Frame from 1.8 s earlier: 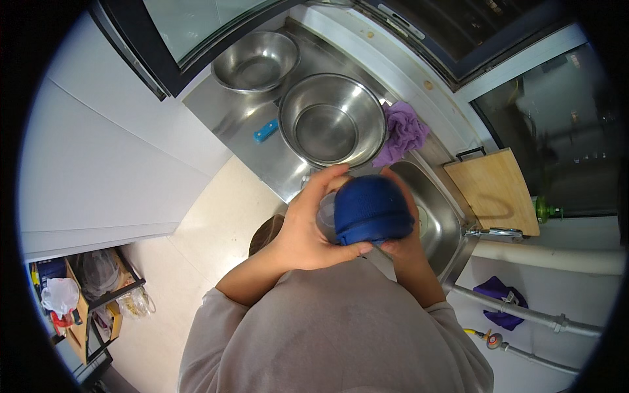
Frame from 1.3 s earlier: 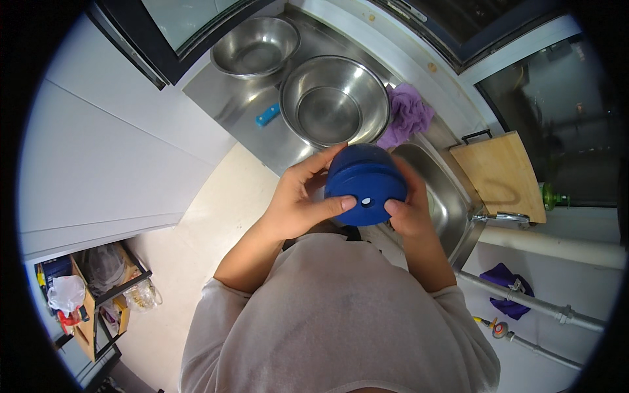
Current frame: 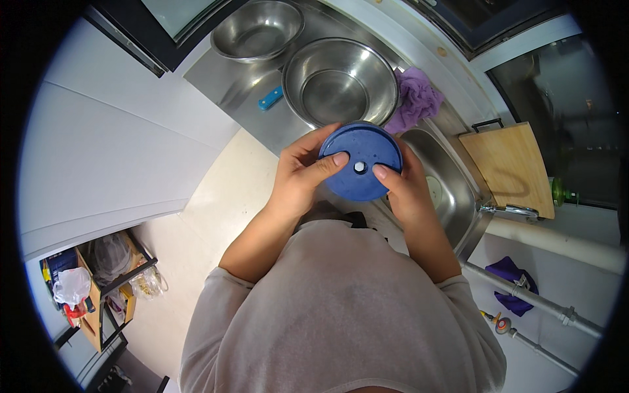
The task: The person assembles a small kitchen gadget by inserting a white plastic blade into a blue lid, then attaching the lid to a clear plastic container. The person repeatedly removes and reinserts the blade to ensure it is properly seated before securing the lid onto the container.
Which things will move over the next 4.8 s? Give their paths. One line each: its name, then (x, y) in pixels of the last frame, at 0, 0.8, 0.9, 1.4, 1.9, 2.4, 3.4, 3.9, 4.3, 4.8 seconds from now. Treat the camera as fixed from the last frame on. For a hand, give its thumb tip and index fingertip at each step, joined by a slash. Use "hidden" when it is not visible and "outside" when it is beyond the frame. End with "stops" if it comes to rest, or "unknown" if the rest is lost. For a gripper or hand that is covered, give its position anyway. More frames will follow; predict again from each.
blue domed chopper lid: (360, 162) (362, 161) (356, 159) (252, 134) (238, 152) (222, 129) (346, 96) (345, 98) (349, 97) (345, 88)
white chopper blade shaft: (316, 142) (316, 142) (316, 142) (316, 142) (304, 138) (314, 114) (435, 128) (443, 136) (448, 115) (436, 102)
left hand: (343, 156)/(343, 127) (345, 157)/(346, 126) (339, 159)/(340, 127) (228, 147)/(234, 128) (223, 166)/(214, 143) (207, 146)/(194, 126) (347, 137)/(285, 73) (350, 143)/(281, 77) (347, 131)/(291, 75) (349, 118)/(293, 71)
right hand: (373, 168)/(373, 133) (377, 167)/(373, 134) (372, 162)/(368, 131) (321, 142)/(323, 130) (317, 148)/(316, 145) (340, 128)/(346, 105) (387, 158)/(416, 140) (382, 163)/(416, 144) (387, 150)/(411, 134) (385, 131)/(408, 117)

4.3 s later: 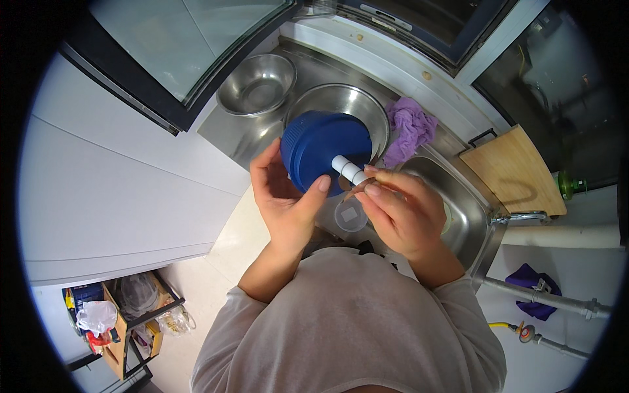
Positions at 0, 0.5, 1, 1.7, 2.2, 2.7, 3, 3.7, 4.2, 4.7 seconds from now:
blue domed chopper lid: (325, 151) (322, 145) (331, 148) (351, 148) (359, 153) (359, 168) (356, 165) (356, 169) (369, 170) (371, 175)
white chopper blade shaft: (353, 173) (353, 162) (355, 168) (376, 170) (444, 136) (407, 123) (412, 127) (391, 130) (414, 121) (412, 122)
left hand: (328, 181)/(278, 140) (328, 169)/(279, 136) (321, 172)/(289, 129) (331, 167)/(312, 125) (364, 187)/(311, 125) (389, 204)/(319, 135) (370, 205)/(315, 135) (305, 146)/(334, 132) (356, 198)/(330, 123) (370, 203)/(337, 129)
right hand: (358, 192)/(366, 179) (356, 176)/(366, 163) (357, 182)/(370, 170) (378, 186)/(394, 178) (459, 147)/(456, 132) (430, 127)/(408, 121) (432, 132)/(421, 128) (413, 138)/(417, 124) (433, 128)/(427, 120) (434, 125)/(429, 114)

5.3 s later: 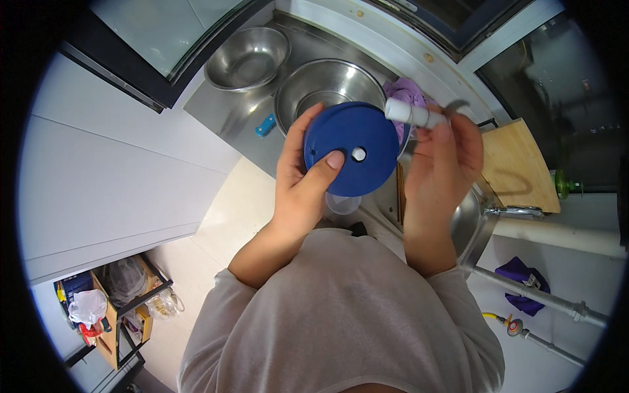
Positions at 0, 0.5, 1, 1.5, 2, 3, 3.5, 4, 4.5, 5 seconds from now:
blue domed chopper lid: (351, 148) (339, 138) (324, 138) (326, 140) (325, 138) (321, 129) (327, 133) (317, 126) (339, 145) (343, 187)
white chopper blade shaft: (416, 116) (378, 163) (372, 153) (368, 157) (372, 148) (362, 137) (371, 140) (365, 137) (364, 168) hidden
left hand: (340, 155)/(322, 105) (346, 161)/(295, 97) (348, 169)/(275, 112) (339, 164)/(290, 106) (349, 174)/(281, 114) (319, 151)/(280, 106) (326, 152)/(289, 98) (332, 155)/(283, 96) (347, 178)/(320, 115) (341, 210)/(349, 182)
right hand: (433, 132)/(449, 117) (382, 176)/(403, 167) (374, 168)/(397, 155) (371, 167)/(387, 159) (379, 157)/(395, 145) (377, 151)/(388, 133) (390, 156)/(397, 134) (380, 155)/(387, 142) (366, 167)/(362, 161) (350, 205)/(349, 194)

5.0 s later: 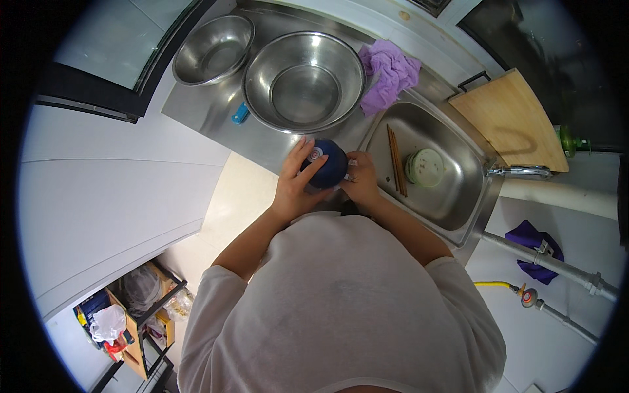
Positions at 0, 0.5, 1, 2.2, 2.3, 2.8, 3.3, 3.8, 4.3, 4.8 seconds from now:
blue domed chopper lid: (324, 163) (328, 165) (329, 171) (378, 116) (378, 112) (364, 92) (347, 74) (302, 49) (303, 37) (303, 70)
white chopper blade shaft: hidden hidden hidden (328, 147) (322, 147) (291, 149) (266, 160) (235, 171) (226, 169) (235, 167)
clear plastic chopper container: hidden hidden hidden (322, 149) (314, 149) (274, 156) (246, 171) (203, 188) (192, 189) (206, 184)
left hand: (327, 187)/(328, 157) (328, 186)/(336, 166) (329, 194)/(343, 178) (336, 184)/(300, 122) (329, 189)/(283, 121) (305, 208)/(223, 125) (307, 229)/(185, 148) (264, 253)/(156, 148) (255, 257)/(147, 144) (268, 257)/(165, 127)
right hand: (339, 180)/(337, 169) (342, 180)/(341, 169) (351, 177)/(350, 160) (388, 160)/(373, 76) (389, 162)/(365, 67) (381, 170)/(337, 34) (344, 214)/outside (325, 226)/outside (298, 254)/outside (308, 239)/outside

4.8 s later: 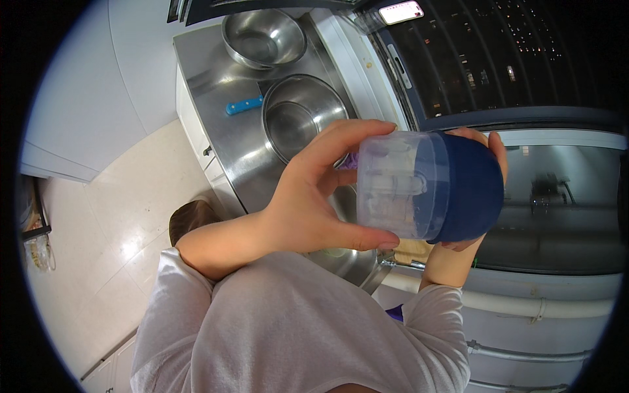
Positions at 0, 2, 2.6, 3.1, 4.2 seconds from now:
blue domed chopper lid: (469, 188) (359, 169) (265, 189) (98, 249) (52, 268)
white chopper blade shaft: (397, 185) (316, 171) (227, 217) hidden hidden
clear plastic chopper container: (400, 185) (317, 171) (227, 219) (87, 275) hidden
left hand: (385, 246)/(395, 126) (298, 135)/(319, 136) (203, 225)/(217, 182) (72, 276)/(79, 237) unknown
right hand: (436, 237)/(475, 121) (367, 191)/(394, 137) (298, 215)/(288, 133) (109, 291)/(84, 210) (97, 279)/(93, 239)

